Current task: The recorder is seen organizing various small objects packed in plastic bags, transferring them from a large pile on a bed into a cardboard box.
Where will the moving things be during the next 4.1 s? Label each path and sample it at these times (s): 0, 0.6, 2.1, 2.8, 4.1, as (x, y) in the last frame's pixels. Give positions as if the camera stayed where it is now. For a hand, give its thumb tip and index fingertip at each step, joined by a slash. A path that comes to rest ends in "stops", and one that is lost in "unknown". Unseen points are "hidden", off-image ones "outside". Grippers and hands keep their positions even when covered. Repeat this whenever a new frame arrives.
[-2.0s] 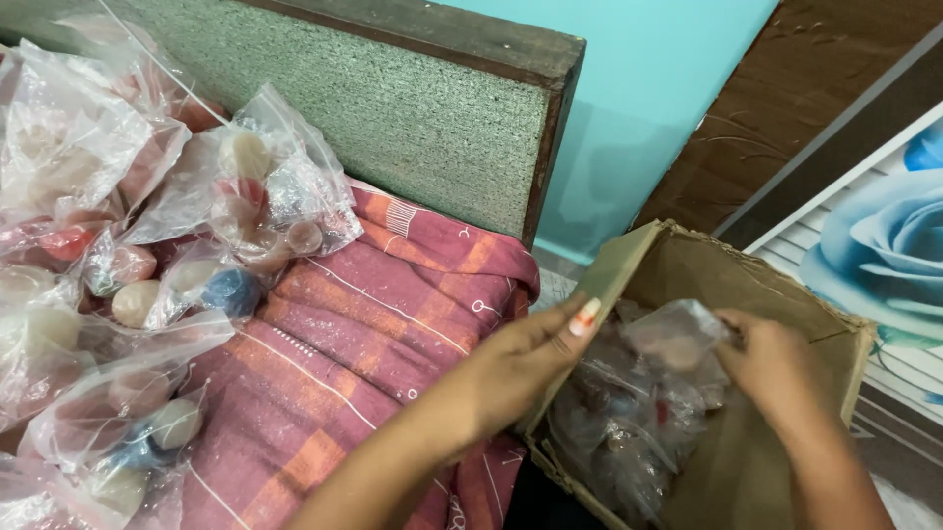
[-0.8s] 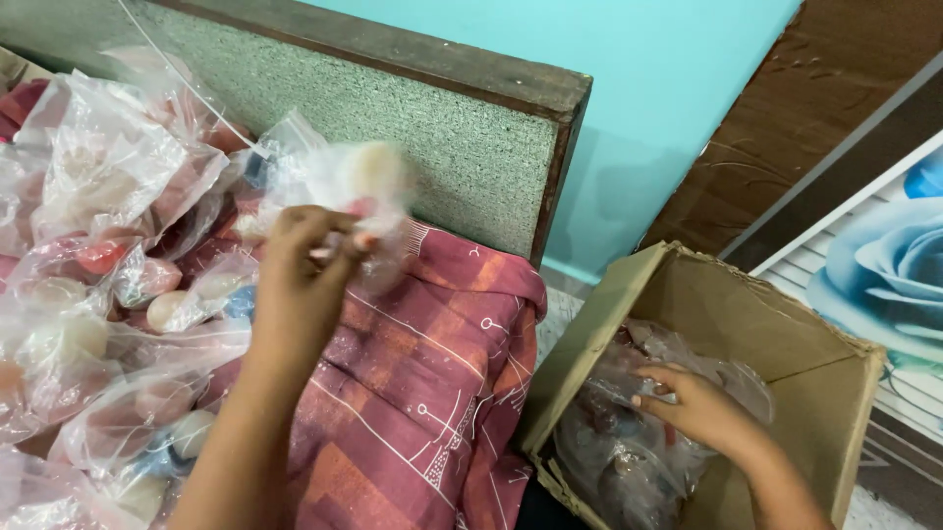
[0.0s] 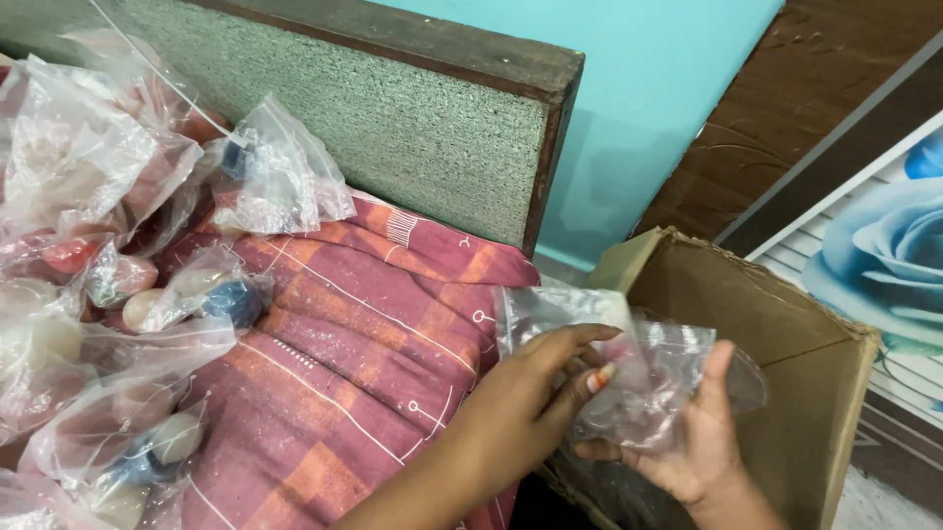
clear bag of cream and red pieces: (578, 330) (573, 356) (617, 429) (596, 457) hidden
small clear bag of pink pieces: (651, 390) (670, 406) (624, 363) stops
clear bag of blue and white balls: (217, 294) (217, 294) (217, 294) hidden (569, 402)
left hand: (608, 387)/(609, 334) (547, 350)/(526, 272) (572, 400)/(593, 304) (312, 299)/(272, 229) (554, 402)/(564, 336)
right hand: (726, 352)/(605, 357) (748, 341)/(627, 348) (645, 416)/(650, 414) (603, 447)/(585, 435) (619, 376)/(563, 356)

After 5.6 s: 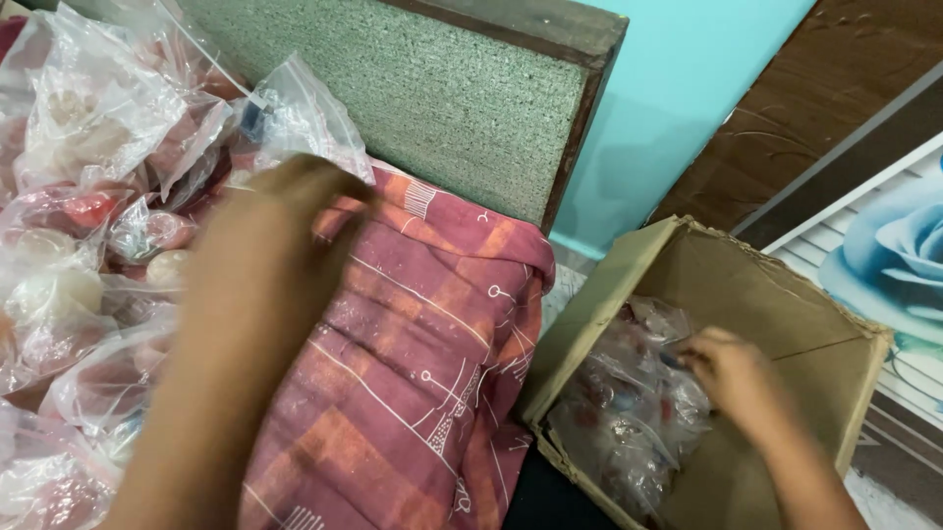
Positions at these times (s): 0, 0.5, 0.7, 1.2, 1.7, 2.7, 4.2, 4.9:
clear bag of blue and white balls: (651, 361) (632, 367) (632, 367) (632, 367) (632, 367) (632, 367) hidden hidden
small bag of pink and blue pieces: (152, 231) (267, 238) (312, 240) (418, 247) (598, 352) (694, 360) hidden hidden
loose cream ball candle: (169, 271) (263, 279) (299, 282) (387, 289) (553, 415) (547, 387) (466, 152) (379, 194)
zip bag with dark blue piece: (287, 115) (287, 115) (287, 115) (287, 115) (287, 115) (287, 115) (287, 115) (282, 86)
zip bag of pink and white pieces: (286, 170) (286, 170) (286, 170) (286, 170) (286, 170) (286, 170) (286, 170) (285, 140)
left hand: (365, 217)/(360, 200) (260, 247)/(233, 192) (205, 260)/(190, 227) (411, 264)/(414, 224) (568, 401)/(611, 378) (568, 374)/(603, 362) (505, 173)/(504, 127) (254, 136)/(252, 100)
right hand: (685, 364)/(678, 355) (678, 364)/(667, 354) (674, 364)/(663, 354) (643, 361)/(624, 348) (648, 335)/(585, 304) (713, 357)/(713, 345) (676, 326)/(643, 337) (666, 324)/(636, 336)

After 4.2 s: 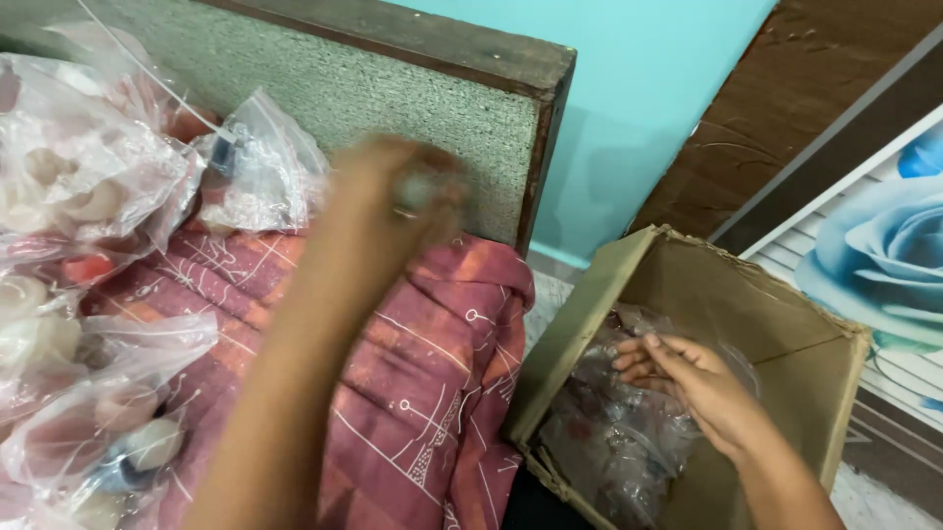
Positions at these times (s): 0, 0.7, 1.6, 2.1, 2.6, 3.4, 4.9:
loose cream ball candle: (418, 191) (348, 232) stops
zip bag with dark blue piece: (253, 150) (241, 136) (617, 355) (581, 354) (584, 345) (624, 372) (685, 371)
zip bag of pink and white pieces: (248, 206) (245, 188) (626, 392) (661, 371) (661, 382) (652, 430) hidden
left hand: (461, 208)/(455, 165) (216, 185)/(212, 151) (625, 353)/(613, 350) (593, 324)/(593, 328) (587, 316)/(593, 319) (613, 336)/(613, 345) (241, 233)/(157, 166)
right hand: (651, 343)/(621, 354) (642, 341)/(615, 354) (677, 357)/(686, 287) (702, 359)/(698, 348) (691, 359)/(698, 359) (672, 354)/(643, 305) (731, 361)/(731, 352)

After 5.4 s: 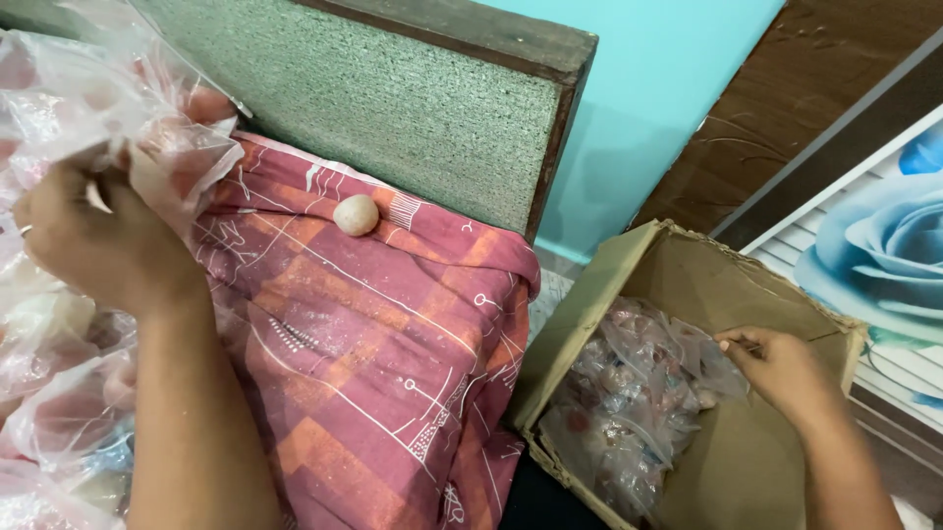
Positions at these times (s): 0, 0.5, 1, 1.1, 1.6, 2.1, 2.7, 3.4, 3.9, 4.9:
large zip bag of cream pieces: (96, 140) (410, 123) (683, 326) (679, 331) (676, 331) (672, 354) (663, 369) (634, 361) (634, 361) hidden
zip bag of rose-pink balls: hidden (184, 154) (184, 154) (184, 154) (184, 154) (184, 154) (184, 154) (179, 134) (289, 126) (641, 359)
left hand: (119, 181)/(123, 171) (350, 75)/(357, 74) (663, 304)/(671, 303) (657, 304)/(665, 305) (637, 297)/(645, 303) (600, 276)/(609, 267) (600, 259)/(609, 252) (260, 199)/(174, 126) (265, 131)/(259, 126) (604, 346)/(609, 337)
right hand: (725, 349)/(727, 340) (703, 336)/(697, 326) (699, 350)/(693, 290) (709, 345)/(702, 312) (735, 337)/(727, 322) (716, 351)/(704, 342) (643, 405)/(637, 398) (651, 398)/(640, 382) (654, 378)/(647, 367) (668, 355)/(661, 345)

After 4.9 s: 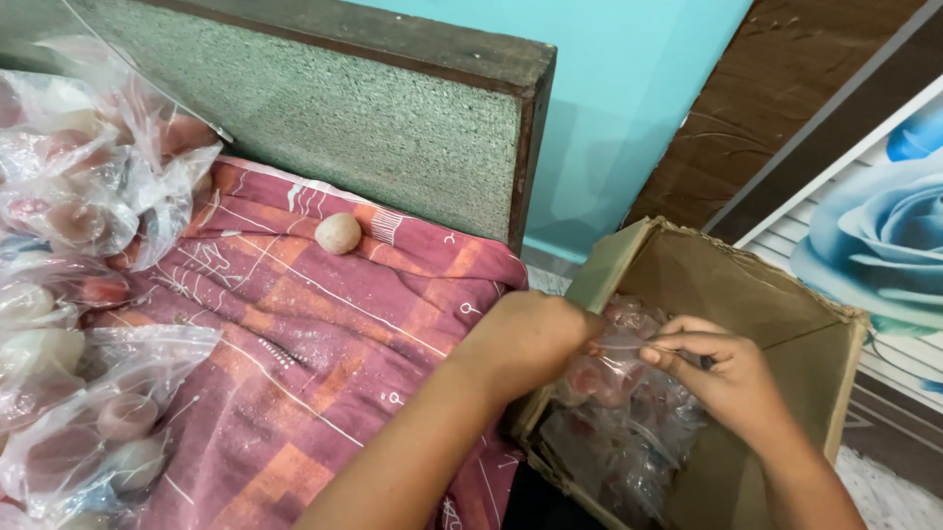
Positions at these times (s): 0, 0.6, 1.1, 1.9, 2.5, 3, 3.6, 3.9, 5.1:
zip bag of rose-pink balls: (610, 368) (662, 379) (636, 419) stops
zip bag of teal, brown and cream pieces: hidden hidden hidden (150, 194) (302, 257) (324, 283) (455, 303) (551, 367) (630, 355)
small bag of bright red and white pieces: (97, 291) (97, 291) (97, 291) (97, 291) (97, 291) (97, 291) (97, 291) (97, 291) (156, 291)
left hand: (580, 354)/(586, 344) (311, 168)/(302, 156) (159, 248)/(45, 208) (54, 188)/(25, 184) (191, 240)/(179, 225) (345, 314)/(342, 231) (422, 237)/(423, 232) (552, 285)/(553, 272) (182, 246)/(98, 207)
right hand: (650, 359)/(644, 349) (690, 396)/(696, 394) (683, 388)/(688, 388) (673, 374)/(674, 374) (662, 381)/(664, 375) (620, 379)/(616, 372) (593, 370)/(593, 294) (664, 361)/(651, 330) (663, 384)/(666, 373)

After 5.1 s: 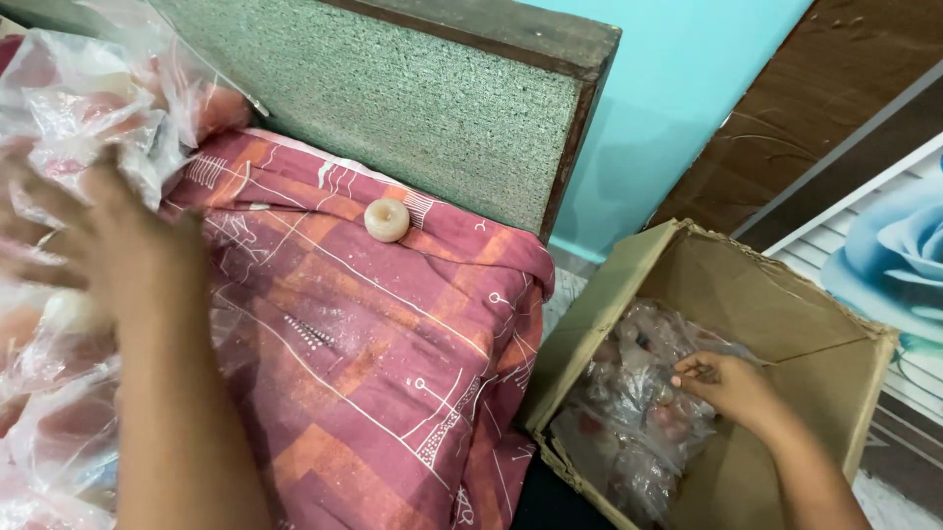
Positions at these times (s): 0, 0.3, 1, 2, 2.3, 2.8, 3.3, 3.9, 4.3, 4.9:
small bag of bright red and white pieces: (188, 256) (193, 256) (634, 361) (613, 360) (616, 374) (613, 372) (614, 377) (700, 350) (713, 339) (715, 353)
left hand: (210, 212)/(128, 166) (160, 228)/(160, 226) (607, 301)/(648, 294) (608, 334)/(608, 328) (593, 359)/(608, 326) (595, 351)/(596, 342) (597, 343)/(605, 337) (420, 188)/(413, 174) (314, 202)/(270, 149) (188, 170)/(182, 161)
right hand: (677, 385)/(680, 374) (673, 379)/(675, 368) (666, 373)/(621, 316) (653, 350)/(674, 284) (635, 367)/(636, 323) (647, 362)/(651, 348) (641, 376)/(645, 352) (732, 356)/(730, 343) (691, 362)/(687, 350) (735, 362)/(734, 348)

